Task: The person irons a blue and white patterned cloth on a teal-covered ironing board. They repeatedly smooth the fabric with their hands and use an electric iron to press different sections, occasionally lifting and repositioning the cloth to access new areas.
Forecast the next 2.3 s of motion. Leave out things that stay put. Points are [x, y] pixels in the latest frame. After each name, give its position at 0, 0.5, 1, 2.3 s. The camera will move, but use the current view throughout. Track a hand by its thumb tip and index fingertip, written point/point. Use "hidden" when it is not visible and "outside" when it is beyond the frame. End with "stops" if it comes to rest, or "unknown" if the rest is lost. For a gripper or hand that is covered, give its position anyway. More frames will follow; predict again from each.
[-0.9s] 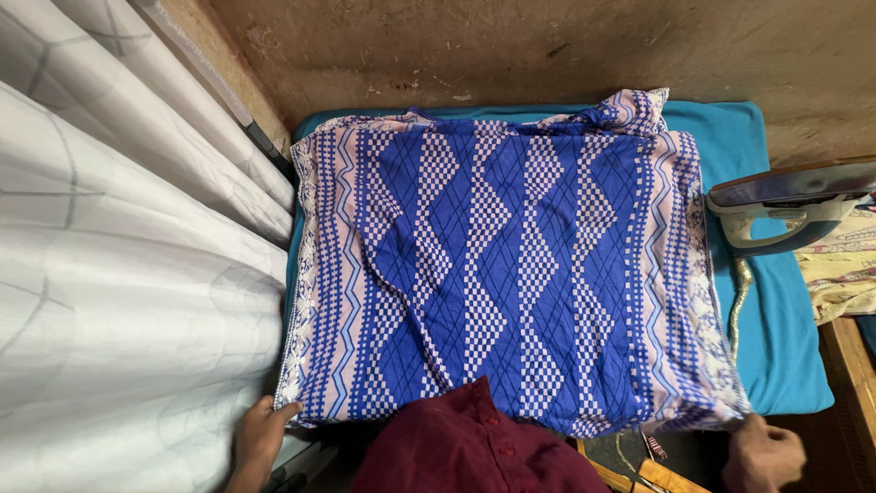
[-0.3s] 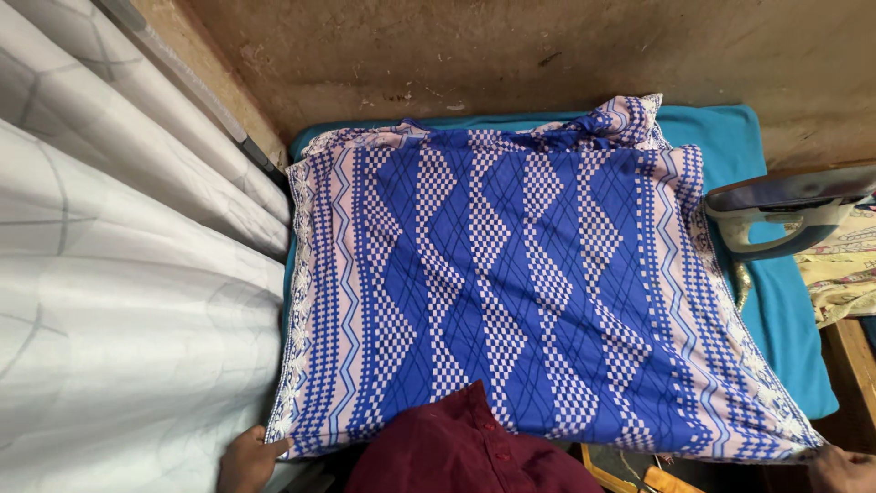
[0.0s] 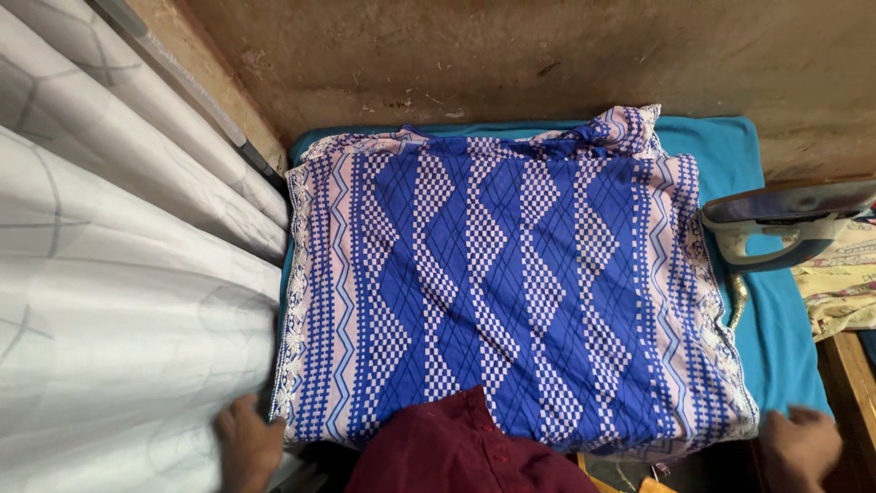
left hand: [283, 421]/[254, 401] [352, 405]/[318, 355] [357, 419]/[308, 363] [288, 434]/[268, 391]
right hand: [767, 405]/[792, 407] [697, 335]/[713, 323] [692, 381]/[696, 351] [734, 448]/[748, 447]

